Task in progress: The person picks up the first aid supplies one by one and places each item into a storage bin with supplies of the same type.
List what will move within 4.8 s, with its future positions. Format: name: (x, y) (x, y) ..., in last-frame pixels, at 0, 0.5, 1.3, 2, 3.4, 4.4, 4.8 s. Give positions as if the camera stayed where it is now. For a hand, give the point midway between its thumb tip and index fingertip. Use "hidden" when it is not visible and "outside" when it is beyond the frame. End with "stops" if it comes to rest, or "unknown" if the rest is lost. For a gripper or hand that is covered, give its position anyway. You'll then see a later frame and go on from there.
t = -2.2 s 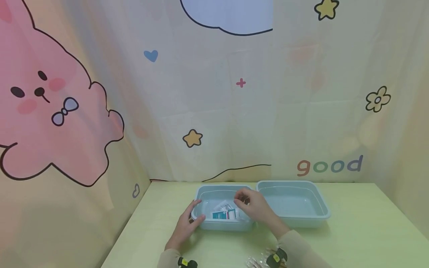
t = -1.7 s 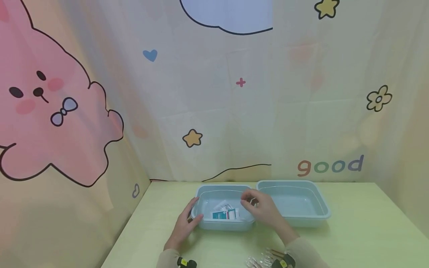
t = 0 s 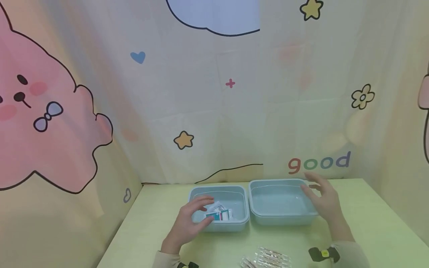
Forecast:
small bunch of wrapped cotton swabs: (247, 264) (247, 264) (247, 262) (247, 261) (247, 261) (255, 254) (256, 242)
left hand: (216, 205) (242, 231) (254, 254) (254, 258) (253, 261) (253, 245) (253, 235)
right hand: (300, 177) (301, 182) (300, 187) unknown

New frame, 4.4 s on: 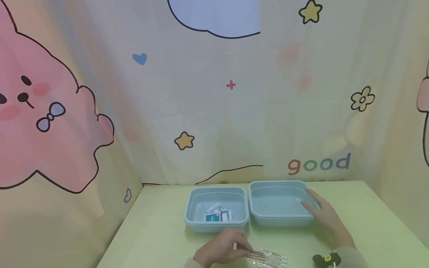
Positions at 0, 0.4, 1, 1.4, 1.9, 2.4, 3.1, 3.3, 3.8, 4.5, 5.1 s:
small bunch of wrapped cotton swabs: (255, 255) (255, 243) (262, 231) (264, 224) (263, 217) (264, 214) (267, 208) (267, 207) (268, 205) (271, 203) (274, 203)
left hand: (252, 246) (253, 236) (256, 224) (257, 218) (258, 213) (259, 210) (261, 204) (262, 203) (263, 201) (267, 199) (270, 199)

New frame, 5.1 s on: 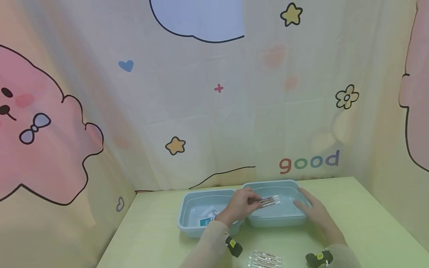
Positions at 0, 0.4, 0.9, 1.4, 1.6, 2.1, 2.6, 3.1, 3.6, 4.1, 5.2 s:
small bunch of wrapped cotton swabs: (265, 202) (265, 213) stops
left hand: (262, 199) (262, 198) (262, 199) (262, 199) (262, 199) (261, 204) (262, 207) (262, 209) (264, 214) (266, 221) (267, 234)

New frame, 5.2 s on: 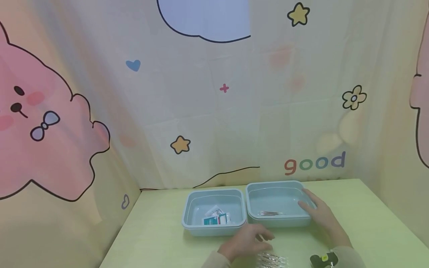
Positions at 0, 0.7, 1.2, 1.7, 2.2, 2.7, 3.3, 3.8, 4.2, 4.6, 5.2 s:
larger bunch of wrapped cotton swabs: (269, 261) (269, 261) (271, 260) (271, 260) (271, 262) (272, 261) (271, 262) (271, 262) (271, 261) (272, 259) (274, 250)
left hand: (271, 234) (271, 243) (272, 246) (271, 251) (271, 251) (268, 251) (268, 250) (266, 251) (266, 249) (268, 246) (269, 238)

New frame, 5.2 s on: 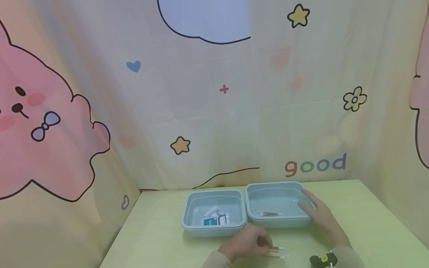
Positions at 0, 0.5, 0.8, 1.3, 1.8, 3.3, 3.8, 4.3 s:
larger bunch of wrapped cotton swabs: (273, 252) (274, 242) (273, 233) (271, 223) (270, 218) (270, 209) (271, 209) (270, 214)
left hand: (269, 240) (268, 231) (267, 225) (266, 217) (264, 211) (266, 203) (267, 202) (265, 197)

